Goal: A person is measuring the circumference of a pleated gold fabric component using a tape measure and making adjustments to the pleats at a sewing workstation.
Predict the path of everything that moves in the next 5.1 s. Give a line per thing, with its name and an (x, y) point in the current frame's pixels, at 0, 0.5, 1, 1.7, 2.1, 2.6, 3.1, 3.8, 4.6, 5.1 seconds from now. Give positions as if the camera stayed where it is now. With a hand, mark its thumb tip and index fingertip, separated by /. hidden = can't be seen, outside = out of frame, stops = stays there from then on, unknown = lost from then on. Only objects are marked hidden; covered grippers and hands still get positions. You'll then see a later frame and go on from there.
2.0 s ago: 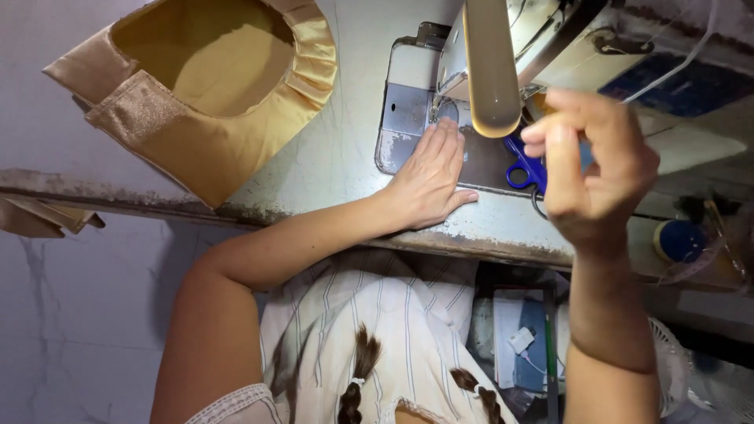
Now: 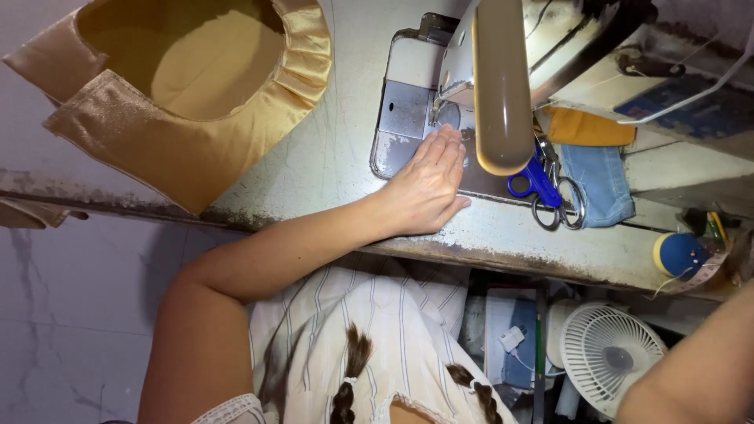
pleated gold satin fabric piece: (183, 94) (183, 94) (183, 94) (183, 94) (183, 94) (183, 94) (183, 94) (270, 201) (365, 285) (372, 269)
left hand: (470, 203)/(459, 152) (469, 204)/(459, 152) (463, 213)/(457, 184) (445, 193)/(450, 188) (412, 140)/(433, 116) (424, 157)/(442, 127) (385, 176)/(393, 167) (252, 275)/(251, 253) (311, 299)/(328, 243) (296, 289)/(338, 256)

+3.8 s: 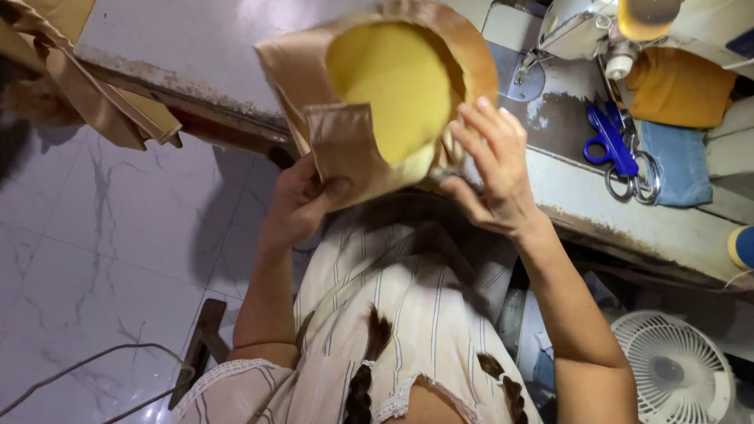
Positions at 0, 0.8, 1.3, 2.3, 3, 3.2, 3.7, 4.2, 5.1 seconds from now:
pleated gold satin fabric piece: (377, 104) (452, 185) (453, 184) (456, 172) (452, 174) (452, 175) (453, 180) (458, 202) (484, 210)
left hand: (342, 178)/(347, 156) (388, 211)/(425, 144) (370, 208)/(420, 174) (402, 214)/(413, 172) (379, 196)/(410, 174) (374, 199)/(407, 177) (374, 209)/(407, 182) (398, 229)/(430, 195) (374, 214)/(462, 217)
right hand: (444, 175)/(451, 129) (461, 263)/(468, 270) (429, 261)/(437, 260) (420, 248)/(426, 255) (414, 250)/(415, 250) (413, 252)/(414, 249) (413, 255)/(411, 248) (429, 270)/(429, 263) (439, 238)/(450, 254)

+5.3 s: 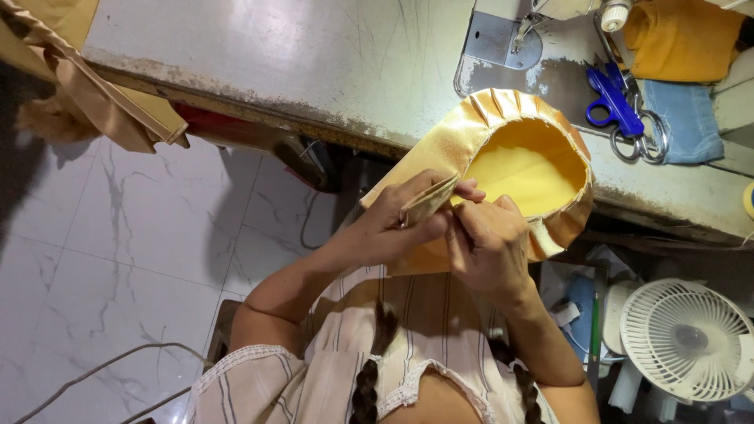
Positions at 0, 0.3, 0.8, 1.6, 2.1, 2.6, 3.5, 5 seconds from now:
pleated gold satin fabric piece: (489, 177) (496, 174) (494, 179) (475, 241) (456, 233) (454, 230) (443, 241) (452, 236)
left hand: (433, 226)/(474, 186) (440, 198)/(478, 190) (449, 246)/(477, 245) (440, 239)/(444, 220) (419, 191)/(433, 190) (411, 169)/(419, 164) (408, 168)/(412, 163) (414, 180)/(415, 172)
right hand: (446, 211)/(457, 228) (450, 211)/(456, 224) (447, 237)/(457, 215) (430, 246)/(435, 255) (437, 242)/(445, 213) (438, 250)/(449, 230) (434, 258)/(446, 227) (456, 251)/(473, 258)

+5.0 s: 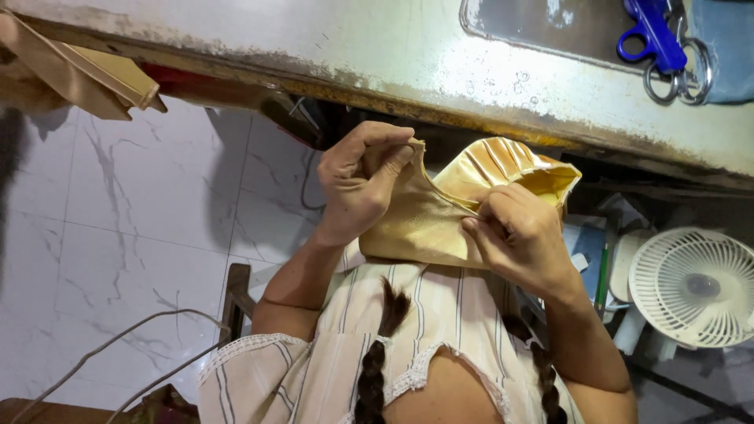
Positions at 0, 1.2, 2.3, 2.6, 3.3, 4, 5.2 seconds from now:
pleated gold satin fabric piece: (459, 206) (423, 211) (442, 243) (463, 200) (481, 218) (486, 218) (473, 215)
left hand: (414, 144)/(416, 135) (380, 190)/(400, 186) (397, 159)/(415, 171) (410, 152)/(417, 158) (435, 141)/(436, 131) (441, 146)/(440, 129) (444, 131)/(447, 129)
right hand: (463, 219)/(482, 226) (457, 251)/(475, 210) (460, 264)/(486, 279) (464, 265)/(478, 216) (457, 218)/(470, 223) (479, 223)/(484, 230) (472, 211)/(475, 206)

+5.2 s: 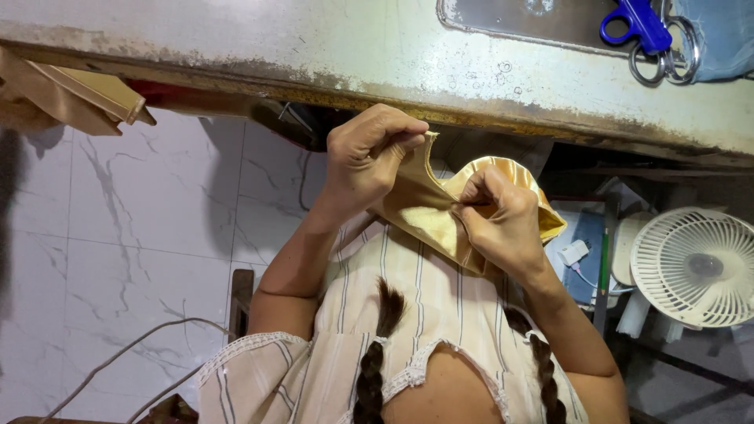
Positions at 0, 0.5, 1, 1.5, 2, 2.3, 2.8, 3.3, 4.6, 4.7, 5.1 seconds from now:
pleated gold satin fabric piece: (459, 212) (465, 187) (467, 196) (474, 202) (491, 207) (481, 207) (468, 209) (469, 204) (454, 206) stops
left hand: (422, 130)/(425, 127) (456, 203)/(476, 177) (450, 213)/(468, 178) (453, 216)/(459, 211) (458, 227)/(462, 217) (452, 220)/(453, 216) (450, 214)/(449, 213) (432, 201)/(432, 201) stops
right hand: (461, 206)/(462, 201) (459, 200)/(465, 179) (447, 211)/(460, 186) (506, 228)/(518, 197) (522, 257)/(546, 211) (523, 255)/(534, 221) (515, 247)/(521, 234) (512, 238)/(514, 229) (500, 259)/(507, 257) stops

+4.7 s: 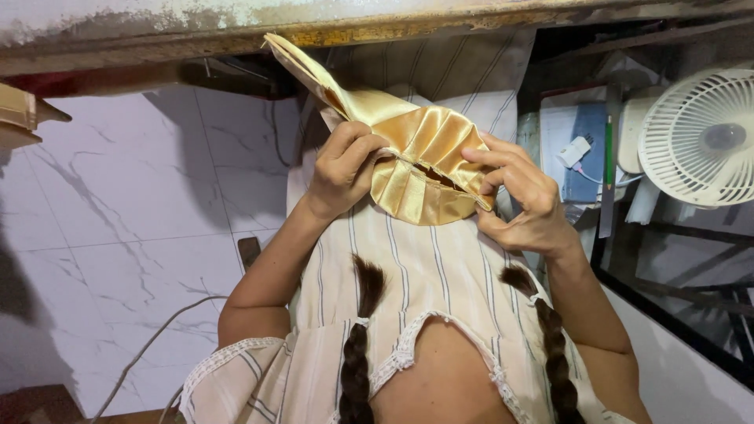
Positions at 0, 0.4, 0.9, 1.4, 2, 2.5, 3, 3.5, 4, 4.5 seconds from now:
pleated gold satin fabric piece: (406, 153) (410, 151) (420, 148) (423, 147) (417, 149) (431, 133) outside outside outside outside
pink tape measure: hidden hidden hidden hidden hidden hidden hidden outside (729, 48) (548, 139)
left hand: (390, 144)/(388, 145) (391, 141)/(390, 143) (391, 139)/(392, 141) (392, 140)/(393, 142) (396, 142)/(394, 143) (400, 158)/(395, 149) (257, 30)/(259, 4) outside (422, 29)/outside (401, 165)/(409, 159)
right hand: (479, 199)/(485, 196) (480, 197)/(487, 195) (484, 192)/(491, 190) (486, 193)/(492, 191) (486, 196)/(492, 193) outside/(577, 384) (679, 147)/(644, 151) (577, 65)/(583, 24) (545, 145)/(547, 142) (684, 135)/(662, 140)

